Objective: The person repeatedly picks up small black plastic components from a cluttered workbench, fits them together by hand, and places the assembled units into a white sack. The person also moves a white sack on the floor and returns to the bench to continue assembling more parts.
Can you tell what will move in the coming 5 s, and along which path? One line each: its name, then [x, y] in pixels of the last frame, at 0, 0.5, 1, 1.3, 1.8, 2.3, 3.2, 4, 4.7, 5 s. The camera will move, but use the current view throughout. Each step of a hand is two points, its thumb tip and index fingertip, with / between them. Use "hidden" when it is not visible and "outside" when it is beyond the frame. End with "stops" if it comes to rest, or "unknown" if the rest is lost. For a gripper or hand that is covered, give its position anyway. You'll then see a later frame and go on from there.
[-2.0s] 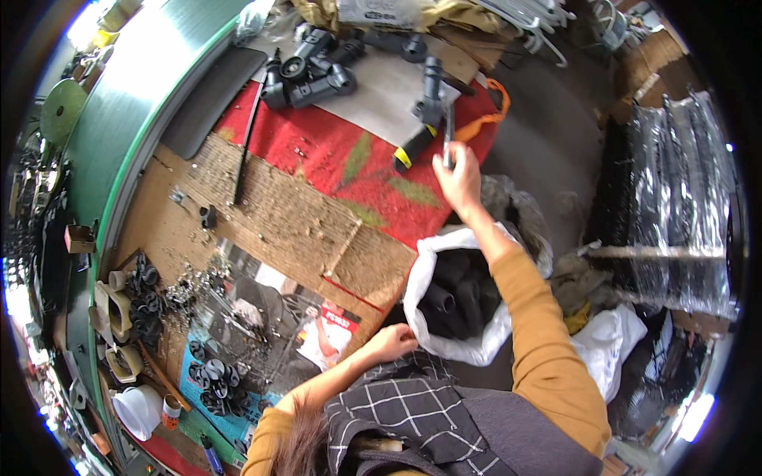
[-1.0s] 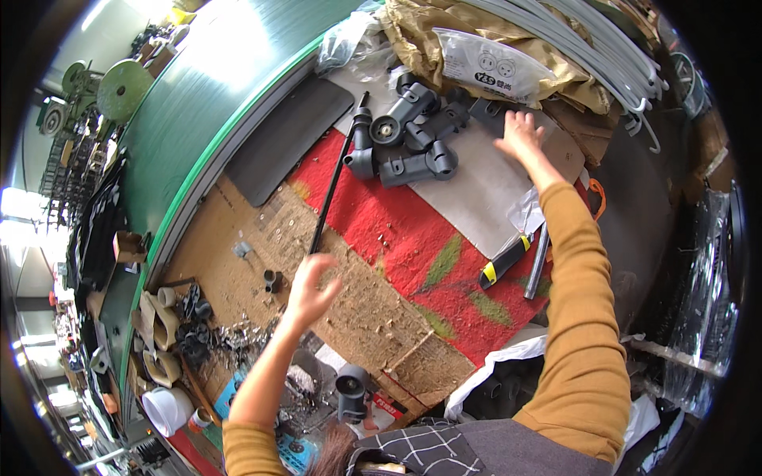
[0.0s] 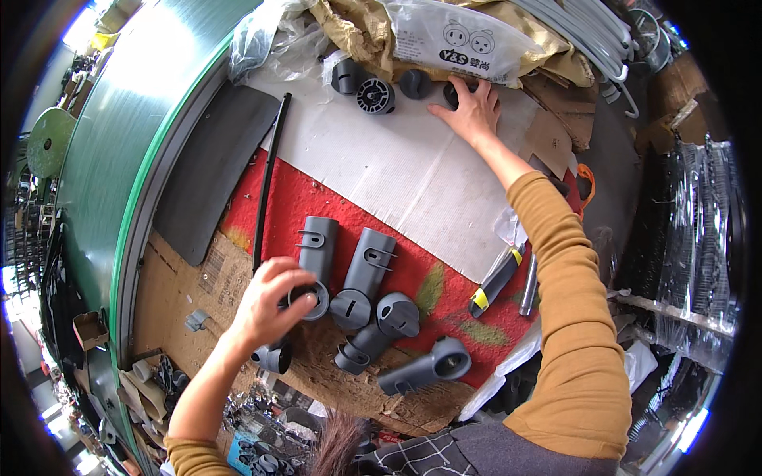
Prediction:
black spoked plastic disc: [375, 96] [375, 96] [370, 101] [358, 174] [339, 201] [339, 201] [339, 201] [498, 430] hidden hidden
short gray plastic hub: [346, 77] [346, 77] [351, 78] [330, 147] [331, 136] [335, 138] [325, 152] [510, 405] hidden hidden
bunch of round gray caps: [460, 92] [407, 89] [400, 98] [390, 130] [442, 205] [454, 214] [272, 472] [252, 433] [219, 442] [234, 460]
left hand: [314, 303]/[311, 277] [337, 227]/[337, 211] [367, 125]/[363, 80] [359, 188]/[354, 154] [346, 140]/[333, 109] [367, 185]/[364, 178] [262, 475]/[262, 463] [236, 427]/[241, 416] [222, 445]/[202, 435] [222, 461]/[216, 452]
right hand: [444, 102]/[457, 87] [412, 103]/[401, 75] [387, 116]/[382, 90] [386, 142]/[381, 121] [422, 194]/[432, 177] [434, 206]/[445, 186] [316, 173]/[315, 133] [521, 412]/[522, 388] [566, 296]/[565, 298] [563, 312]/[567, 318]

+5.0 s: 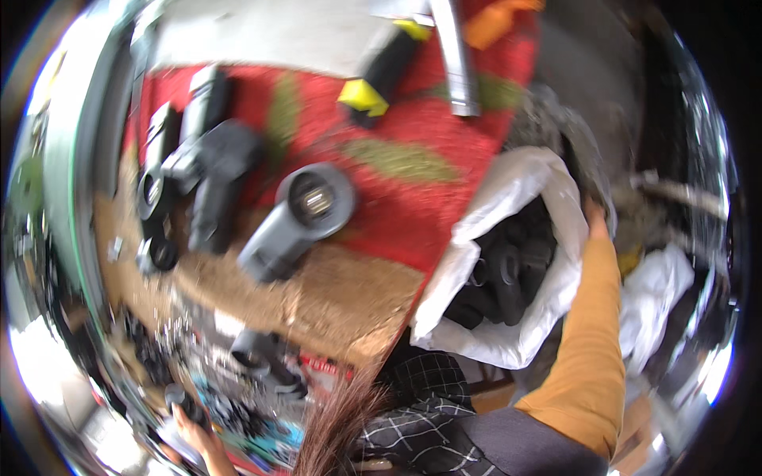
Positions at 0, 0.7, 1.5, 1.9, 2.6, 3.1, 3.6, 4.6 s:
gray plastic wheel housing: [264, 361] [275, 355] [308, 426] [315, 412] [301, 461] [285, 473] [288, 453] [292, 447]
bunch of round gray caps: [186, 405] [219, 363] [231, 374] stops
round gray ridged cap: hidden hidden [295, 409] [293, 387] [292, 444] [279, 459] [278, 439] [282, 433]
left hand: [174, 406]/[174, 399] [221, 374]/[217, 366] [288, 416]/[282, 406] [288, 394]/[278, 378] [309, 466]/[281, 430] [302, 473]/[255, 452] [254, 442]/[268, 428] [252, 429]/[267, 419]
right hand: [580, 191]/[587, 201] [279, 349]/[266, 325] [297, 405]/[307, 401] [297, 392]/[295, 376] [289, 447]/[301, 438] [283, 468]/[287, 446] [320, 463]/[289, 440] [326, 461]/[290, 432]

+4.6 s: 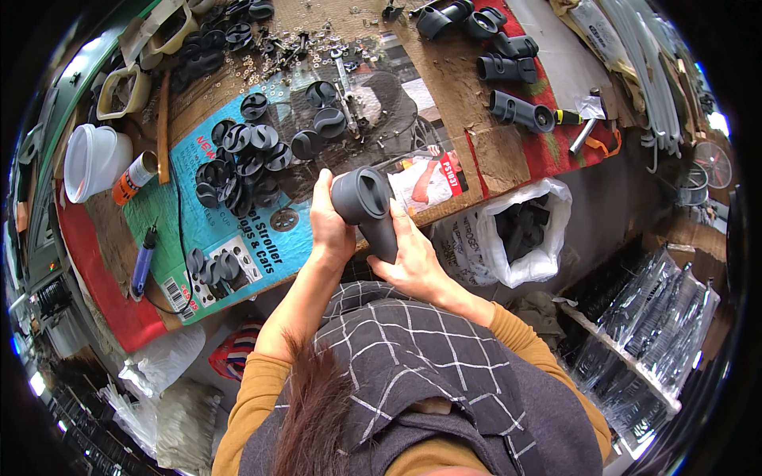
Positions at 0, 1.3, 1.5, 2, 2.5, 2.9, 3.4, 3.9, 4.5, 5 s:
gray plastic wheel housing: [369, 212] [221, 123] [219, 80] [237, 59] [218, 48] [233, 56] [238, 55] [236, 28] [455, 148] [465, 151]
gray plastic wheel housing: hidden [88, 113] [88, 113] [95, 74] [207, 94] [215, 102] [209, 101] [137, 104] [105, 87] hidden
round gray ridged cap: [371, 192] [205, 95] [208, 58] [230, 37] [220, 21] [235, 28] [247, 26] [220, 5] [461, 124] [471, 127]
left hand: [319, 169]/[359, 171] [209, 115]/[214, 105] [130, 62]/[127, 61] [88, 69]/[89, 70] [189, 110]/[191, 97] [200, 119]/[201, 108] [186, 115]/[191, 106] [153, 103]/[157, 87] [107, 87]/[116, 80] [241, 140]/[245, 133]
right hand: [373, 259]/[390, 194] [244, 147]/[253, 133] [240, 102]/[253, 89] [251, 86]/[266, 75] [233, 57]/[236, 65] [250, 63]/[247, 74] [266, 60]/[247, 75] [258, 60]/[238, 65] [445, 149]/[466, 163] [528, 107]/[525, 118]

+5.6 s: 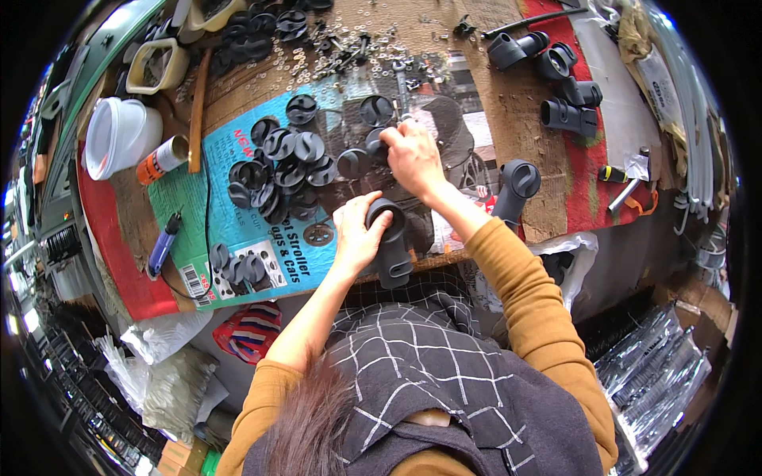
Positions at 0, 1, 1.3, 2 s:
round gray ridged cap: [380, 145] [386, 213] stops
right hand: [396, 146]/[388, 137] [395, 218]/[403, 201] stops

